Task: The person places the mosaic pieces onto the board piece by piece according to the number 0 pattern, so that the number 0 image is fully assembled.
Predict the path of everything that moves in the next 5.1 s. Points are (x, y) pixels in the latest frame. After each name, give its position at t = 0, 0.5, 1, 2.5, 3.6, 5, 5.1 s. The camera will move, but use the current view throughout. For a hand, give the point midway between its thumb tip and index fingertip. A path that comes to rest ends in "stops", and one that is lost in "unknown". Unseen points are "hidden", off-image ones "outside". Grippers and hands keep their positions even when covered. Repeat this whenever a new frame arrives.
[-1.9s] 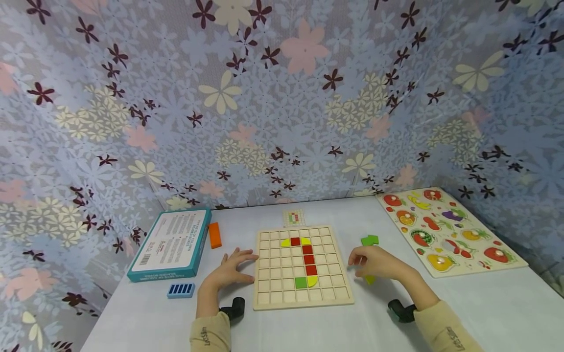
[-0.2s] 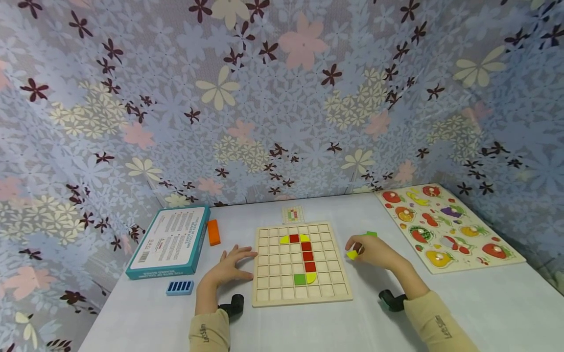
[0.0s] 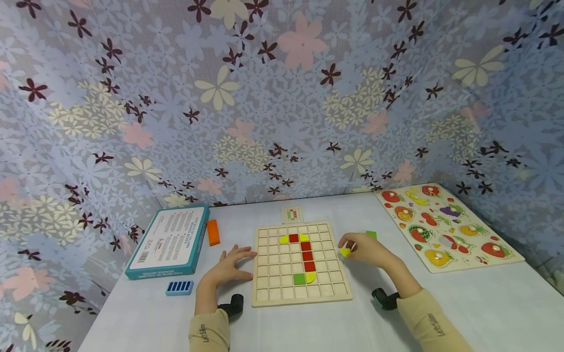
yellow quarter-circle mosaic piece: (345, 251) (318, 253) (299, 258) (286, 279) stops
right hand: (350, 253) (323, 252) (304, 257) (294, 276) (322, 242) (364, 235) (365, 236)

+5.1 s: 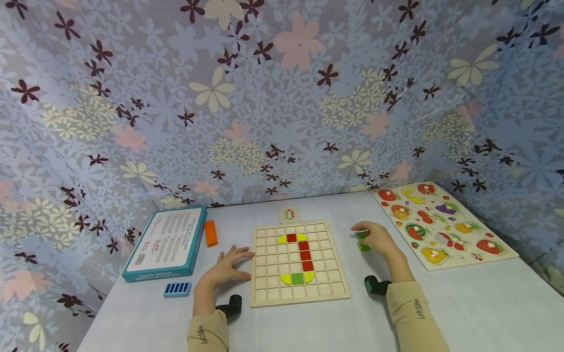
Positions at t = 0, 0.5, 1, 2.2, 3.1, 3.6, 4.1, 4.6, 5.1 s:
green square mosaic tile: (361, 236) (362, 238) (361, 237) (340, 230) (312, 239) (299, 245) (290, 249) (286, 253) (286, 253)
right hand: (363, 235) (369, 237) (366, 235) (347, 227) (318, 235) (305, 241) (298, 245) stops

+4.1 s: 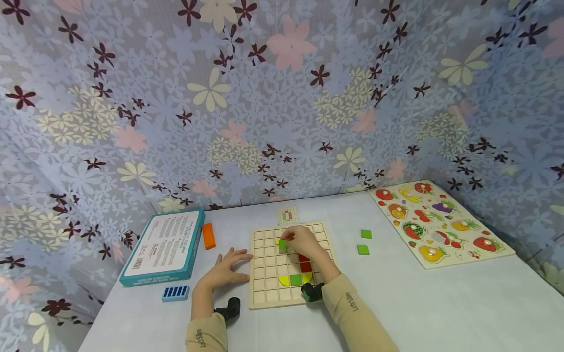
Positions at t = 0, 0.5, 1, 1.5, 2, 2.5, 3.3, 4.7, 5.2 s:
right hand: (291, 241) (288, 243) (289, 243) (292, 243) (292, 247) (312, 237) (339, 240) (364, 245) (358, 241)

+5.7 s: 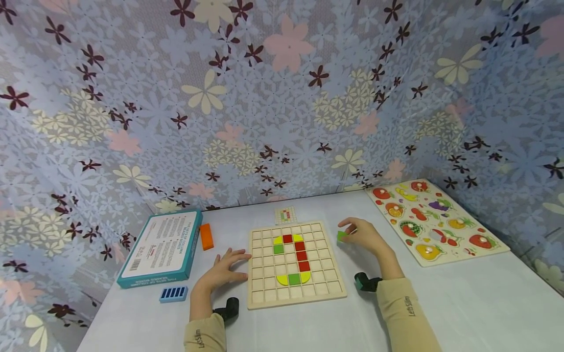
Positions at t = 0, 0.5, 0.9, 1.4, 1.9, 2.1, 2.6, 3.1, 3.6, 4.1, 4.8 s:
green square mosaic tile: (341, 236) (331, 232) (320, 233) (303, 236) (288, 243) (284, 249) (279, 255) stops
right hand: (346, 232) (338, 230) (326, 230) (308, 235) (295, 240) (292, 243) (287, 252) (288, 255) (289, 257) (299, 245) (335, 228)

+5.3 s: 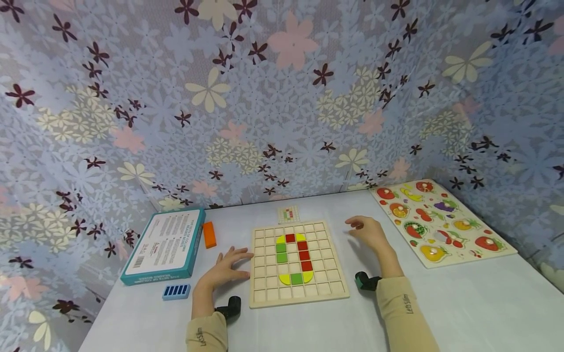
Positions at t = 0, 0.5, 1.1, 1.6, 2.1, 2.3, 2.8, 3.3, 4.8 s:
green square mosaic tile: (367, 231) (366, 230) (366, 235) (364, 231) (353, 227) (346, 228) (334, 231) (320, 237) (283, 268)
right hand: (354, 226) (366, 230) (371, 234) (368, 228) (360, 226) (353, 226) (341, 229) (329, 233) (292, 263)

